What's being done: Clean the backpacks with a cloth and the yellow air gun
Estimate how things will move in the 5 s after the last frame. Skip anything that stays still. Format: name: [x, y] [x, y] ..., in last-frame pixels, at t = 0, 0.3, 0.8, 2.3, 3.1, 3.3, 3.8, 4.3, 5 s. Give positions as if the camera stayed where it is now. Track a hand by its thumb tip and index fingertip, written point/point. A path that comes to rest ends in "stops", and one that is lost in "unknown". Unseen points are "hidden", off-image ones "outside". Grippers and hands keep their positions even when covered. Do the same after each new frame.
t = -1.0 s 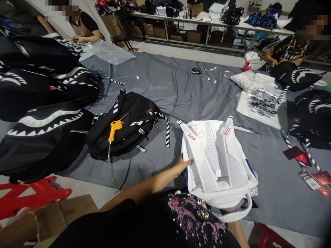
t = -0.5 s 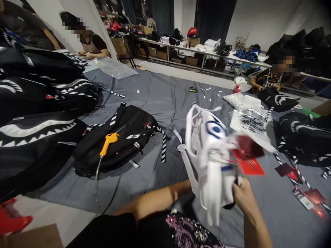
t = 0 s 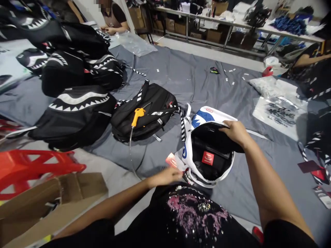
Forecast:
white backpack with blue shark mouth: [209, 146] [205, 148] [194, 142] [207, 147] [205, 144] [207, 145] [203, 148] [203, 153] [205, 152]
yellow air gun: [138, 115] [134, 114] [126, 114] [215, 128] [211, 119] [207, 116] [218, 147] [212, 146] [210, 153]
right hand: [219, 129]/[219, 129] [208, 143]/[207, 140] [211, 140]/[217, 138] [210, 164]/[210, 157] [198, 185]/[198, 182] [204, 185]/[201, 186] [206, 169]/[204, 165] [198, 163]/[199, 160] [198, 170]/[199, 165]

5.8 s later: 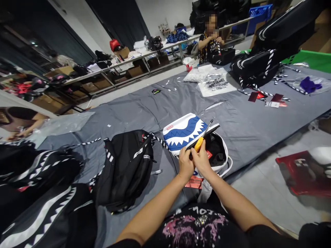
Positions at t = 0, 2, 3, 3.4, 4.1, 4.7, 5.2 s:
yellow air gun: [199, 144] hidden [228, 155] [222, 153] [219, 155] [231, 162] [230, 160]
left hand: [195, 153]/[195, 152] [190, 133]/[191, 134] [191, 132]/[189, 134] [191, 133]/[190, 134] [190, 133]/[188, 135] [193, 136]/[192, 135] [192, 136]/[191, 135]
right hand: [192, 149]/[199, 138] [186, 155]/[187, 153] [230, 155]/[232, 160] [223, 151]/[224, 157] [221, 153]/[221, 158] [233, 166]/[239, 168] [235, 162]/[237, 167]

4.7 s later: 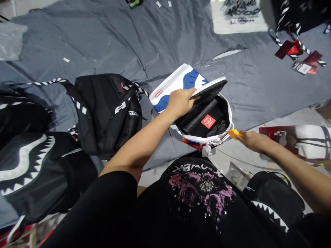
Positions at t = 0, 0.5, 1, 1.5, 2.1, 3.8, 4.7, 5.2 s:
white backpack with blue shark mouth: [192, 107] [192, 106] [193, 108] [187, 107] [187, 107] [193, 106] [203, 92] [203, 92]
yellow air gun: [234, 134] [235, 132] [227, 145] [235, 125] [242, 135] [157, 115] stops
white cloth: [207, 149] [207, 149] [207, 149] [207, 149] [207, 149] hidden [233, 89] [226, 89]
left hand: [197, 98]/[195, 96] [197, 97]/[194, 95] [196, 97]/[195, 94] [197, 97]/[196, 96] [194, 96]/[192, 90] [200, 142]/[203, 125] [189, 93]/[187, 83] [230, 82]/[225, 88]
right hand: [234, 138]/[238, 140] [238, 135]/[238, 139] [228, 143]/[228, 147] [235, 130]/[237, 133] [239, 136]/[240, 140] unknown

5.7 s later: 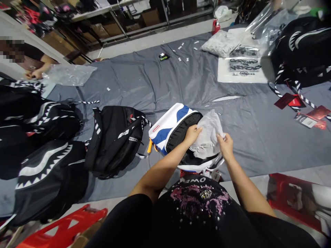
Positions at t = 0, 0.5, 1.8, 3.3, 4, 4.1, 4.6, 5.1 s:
white backpack with blue shark mouth: [185, 138] [185, 138] [183, 137] [185, 134] [184, 134] [184, 133] [179, 134] [182, 134]
white cloth: [208, 135] [217, 133] [216, 150] [215, 150] [213, 154] [210, 153] [211, 153] [216, 158]
left hand: [204, 128]/[201, 130] [204, 136]/[201, 134] [198, 154]/[200, 145] [186, 128]/[183, 115] [181, 127]/[177, 120] [181, 128]/[177, 120] [185, 134]/[190, 125] [204, 148]/[207, 143]
right hand: [218, 135]/[221, 134] [241, 130]/[239, 131] [203, 144]/[204, 135] [197, 149]/[203, 141] [198, 156]/[196, 148] [202, 153]/[202, 146] [202, 138]/[204, 131] [205, 137]/[206, 137]

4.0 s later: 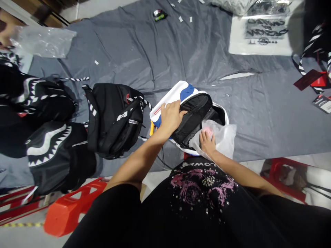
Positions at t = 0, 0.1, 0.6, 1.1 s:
left hand: [186, 111]/[181, 102] [186, 112]/[180, 102] [191, 119]/[197, 109] [210, 134]/[214, 128]
right hand: [202, 141]/[201, 133] [207, 138]/[206, 130] [208, 123]/[210, 115] [210, 122]/[212, 122]

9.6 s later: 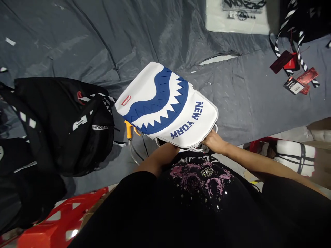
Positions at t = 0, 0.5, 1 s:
right hand: [202, 141]/[203, 143] [200, 140]/[195, 139] [201, 141]/[200, 140]

